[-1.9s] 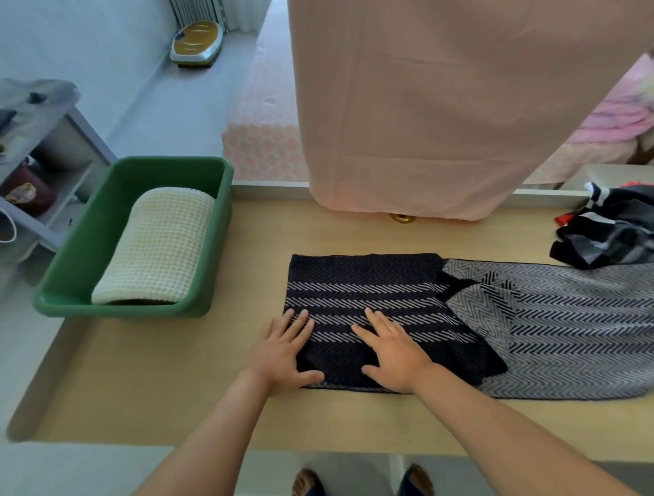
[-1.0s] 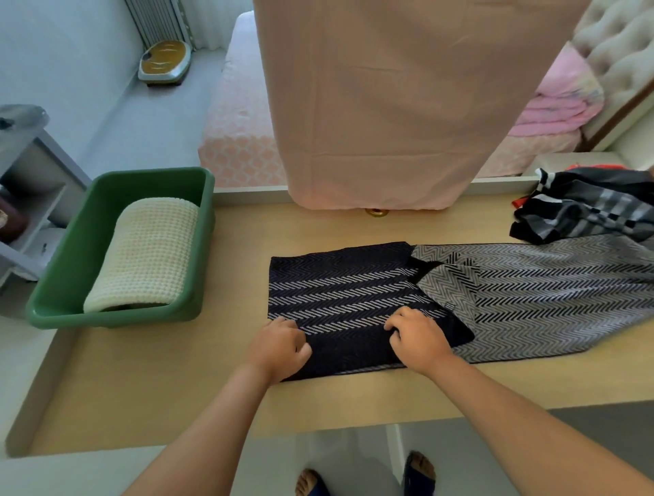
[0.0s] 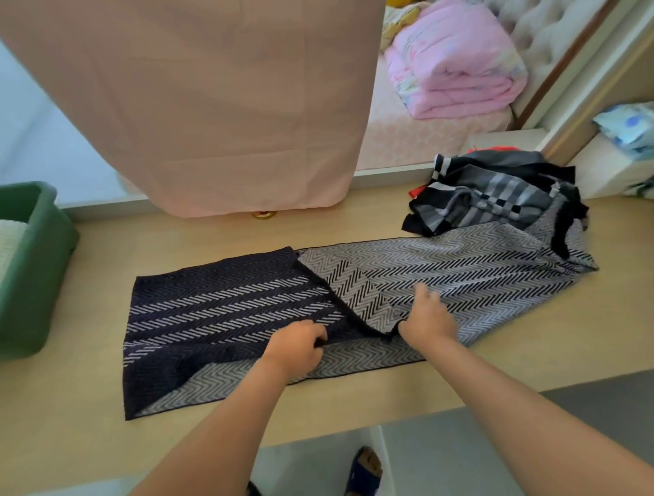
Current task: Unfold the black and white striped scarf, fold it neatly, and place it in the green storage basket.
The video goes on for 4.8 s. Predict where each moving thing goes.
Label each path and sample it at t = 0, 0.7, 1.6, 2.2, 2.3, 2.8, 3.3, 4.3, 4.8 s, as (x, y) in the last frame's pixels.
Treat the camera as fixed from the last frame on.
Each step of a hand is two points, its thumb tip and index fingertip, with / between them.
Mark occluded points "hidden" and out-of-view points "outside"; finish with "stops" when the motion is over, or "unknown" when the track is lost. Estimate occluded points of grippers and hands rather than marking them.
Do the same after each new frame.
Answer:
black and white striped scarf: (358, 305) (361, 305) (296, 328) (305, 329) (306, 329) (336, 314) (347, 315) (351, 310) (352, 306)
left hand: (319, 346)/(325, 340) (282, 348)/(284, 344) (122, 407)/(125, 422) (160, 374)/(158, 361) (184, 347)/(187, 336) (305, 305)/(328, 287) (326, 294)/(327, 296) (327, 280)/(333, 263) (347, 286)/(338, 251)
right hand: (406, 322)/(417, 298) (357, 324)/(349, 303) (203, 384)/(212, 384) (248, 363)/(243, 353) (277, 336)/(271, 328) (348, 310)/(341, 302) (340, 317)/(338, 288) (374, 257)/(382, 252) (393, 244)/(390, 257)

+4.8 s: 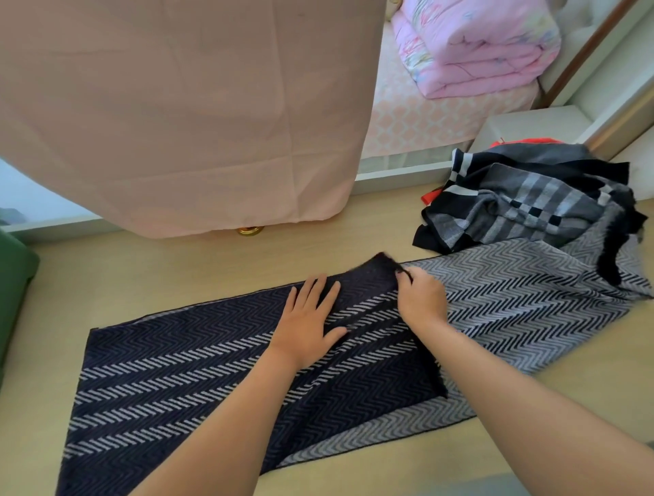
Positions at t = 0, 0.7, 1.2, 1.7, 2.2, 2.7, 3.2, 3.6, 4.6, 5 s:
black and white striped scarf: (353, 348) (342, 355) (323, 371) (327, 371) (310, 392) (380, 363) (406, 352) (373, 371) (262, 400) (248, 402)
left hand: (346, 324)/(336, 280) (364, 406)/(354, 388) (345, 437)/(352, 437) (319, 452)/(312, 380) (367, 405)/(359, 370) (576, 360)/(573, 325) (610, 315)/(621, 275) (550, 318)/(559, 311) (362, 380)/(383, 336) (285, 363)/(287, 354)
right hand: (402, 269)/(398, 285) (421, 361)/(437, 363) (455, 387)/(461, 380) (388, 418)/(387, 375) (442, 400)/(436, 362) (639, 344)/(643, 316) (624, 317)/(622, 318) (562, 323)/(571, 313) (425, 398)/(417, 377) (416, 428)/(376, 436)

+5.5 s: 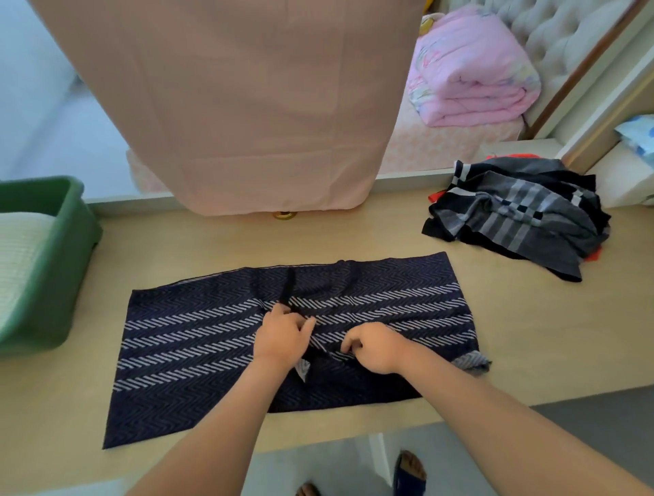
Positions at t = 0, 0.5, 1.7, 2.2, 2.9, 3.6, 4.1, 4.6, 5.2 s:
black and white striped scarf: (296, 337) (294, 337) (290, 338) (291, 338) (303, 337) (310, 336) (313, 338) (313, 336) (301, 346)
left hand: (309, 315)/(303, 327) (301, 280)/(289, 266) (302, 353)/(305, 356) (340, 362)/(338, 370) (447, 357)/(442, 329) (359, 399)/(351, 357) (268, 391)/(263, 360) (247, 370)/(235, 324) (125, 376)/(106, 369)
right hand: (360, 346)/(341, 352) (348, 272)/(348, 258) (361, 389)/(354, 363) (447, 376)/(432, 356) (510, 386)/(512, 380) (444, 389)/(424, 361) (334, 386)/(325, 361) (281, 338)/(278, 305) (209, 394)/(203, 354)

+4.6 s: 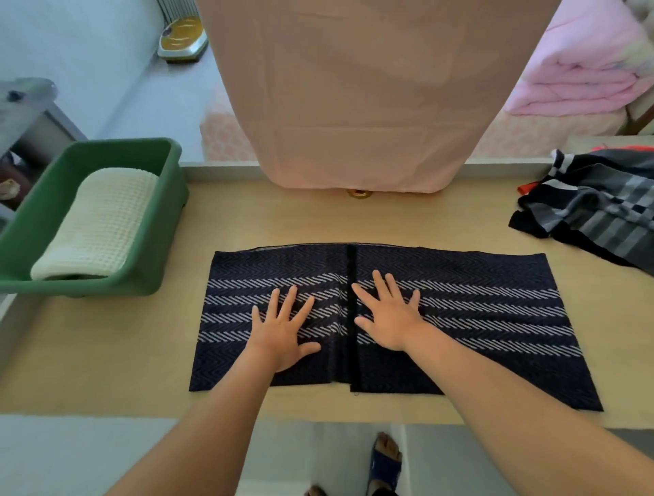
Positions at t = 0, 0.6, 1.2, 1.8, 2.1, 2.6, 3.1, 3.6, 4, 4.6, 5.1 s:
black and white striped scarf: (388, 317) (380, 325) (428, 322) (451, 322) (451, 321) (450, 322) (446, 322) (448, 322) (418, 339) (446, 351) (458, 346)
left hand: (322, 340)/(311, 294) (211, 328)/(194, 319) (361, 325)/(363, 267) (351, 306)/(352, 278) (365, 343)/(355, 300) (378, 383)/(368, 318) (383, 319)/(379, 283) (339, 322)/(316, 308) (291, 325)/(291, 333) (395, 324)/(403, 276) (392, 300)/(396, 281)
right hand: (357, 315)/(354, 282) (286, 358)/(282, 319) (366, 262)/(360, 261) (423, 279)/(426, 248) (421, 314)/(443, 279) (423, 356)/(412, 316) (423, 269)/(411, 264) (414, 322)/(409, 295) (373, 360)/(380, 318) (409, 305)/(403, 296) (440, 312)/(433, 293)

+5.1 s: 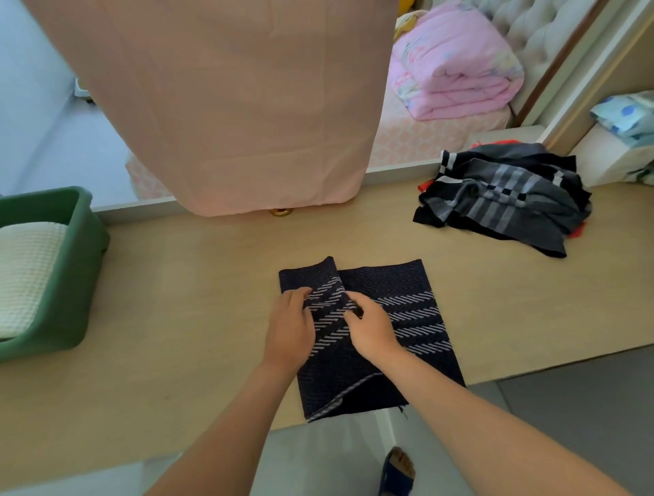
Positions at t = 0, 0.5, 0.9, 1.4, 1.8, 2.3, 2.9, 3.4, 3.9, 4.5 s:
black and white striped scarf: (368, 335) (403, 332) (392, 333) (386, 333) (384, 330) (373, 315) (372, 309) (374, 308) (385, 309) (375, 311)
left hand: (305, 306)/(307, 288) (388, 343)/(384, 311) (366, 342)/(347, 311) (353, 439)/(365, 355) (363, 384)/(357, 374) (332, 327)/(328, 325) (369, 356)/(354, 314) (342, 356)/(341, 323) (336, 286)/(327, 279) (342, 335)/(346, 295)
right hand: (347, 309)/(342, 293) (451, 338)/(449, 313) (437, 336)/(440, 300) (399, 420)/(387, 351) (398, 400)/(384, 352) (420, 333)/(417, 325) (415, 318)/(401, 313) (417, 322)/(404, 315) (419, 286)/(426, 273) (418, 321)/(396, 286)

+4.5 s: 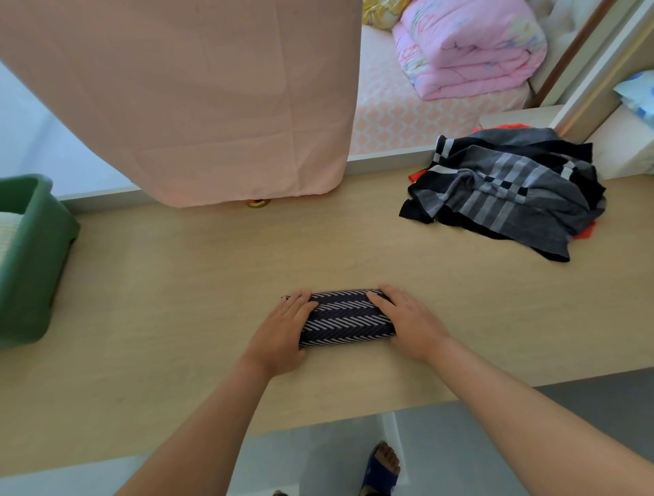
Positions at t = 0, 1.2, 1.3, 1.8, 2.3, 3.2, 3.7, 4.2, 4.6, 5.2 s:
black and white striped scarf: (345, 316) (285, 351) (278, 348) (195, 342) (136, 351) (136, 351) (136, 351) (132, 346) outside outside
left hand: (308, 341)/(315, 298) (264, 380)/(272, 314) (263, 374)/(270, 305) (181, 337)/(177, 300) (41, 292)/(59, 270) outside (80, 297)/(96, 286) (118, 331)/(118, 303) outside outside
right hand: (392, 329)/(372, 289) (289, 347)/(311, 308) (281, 344)/(299, 304) (187, 327)/(201, 291) (86, 291)/(99, 271) outside/(1, 254) (132, 312)/(168, 289) (132, 340)/(155, 316) outside outside

